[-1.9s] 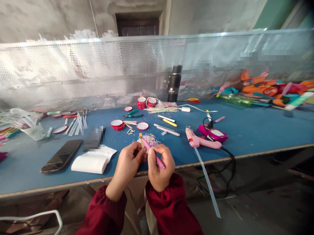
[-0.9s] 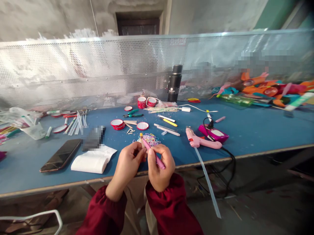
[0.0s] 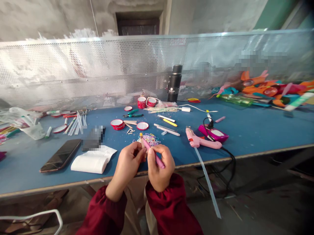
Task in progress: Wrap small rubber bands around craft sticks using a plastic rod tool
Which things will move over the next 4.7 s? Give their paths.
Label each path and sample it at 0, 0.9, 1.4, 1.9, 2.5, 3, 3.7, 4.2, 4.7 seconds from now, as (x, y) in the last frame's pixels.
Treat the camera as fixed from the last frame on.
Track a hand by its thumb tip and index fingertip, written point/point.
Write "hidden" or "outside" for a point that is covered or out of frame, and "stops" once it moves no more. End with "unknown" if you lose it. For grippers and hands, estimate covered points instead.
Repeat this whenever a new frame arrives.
pink plastic rod tool: (154, 154) (154, 148) (147, 151) stops
left hand: (146, 148)/(144, 154) (143, 145)/(141, 151) (143, 146)/(141, 150) (146, 146)/(141, 147) (145, 147)/(142, 150) stops
right hand: (152, 149)/(151, 151) (149, 146)/(148, 142) (142, 147)/(140, 137) (146, 146)/(146, 144) stops

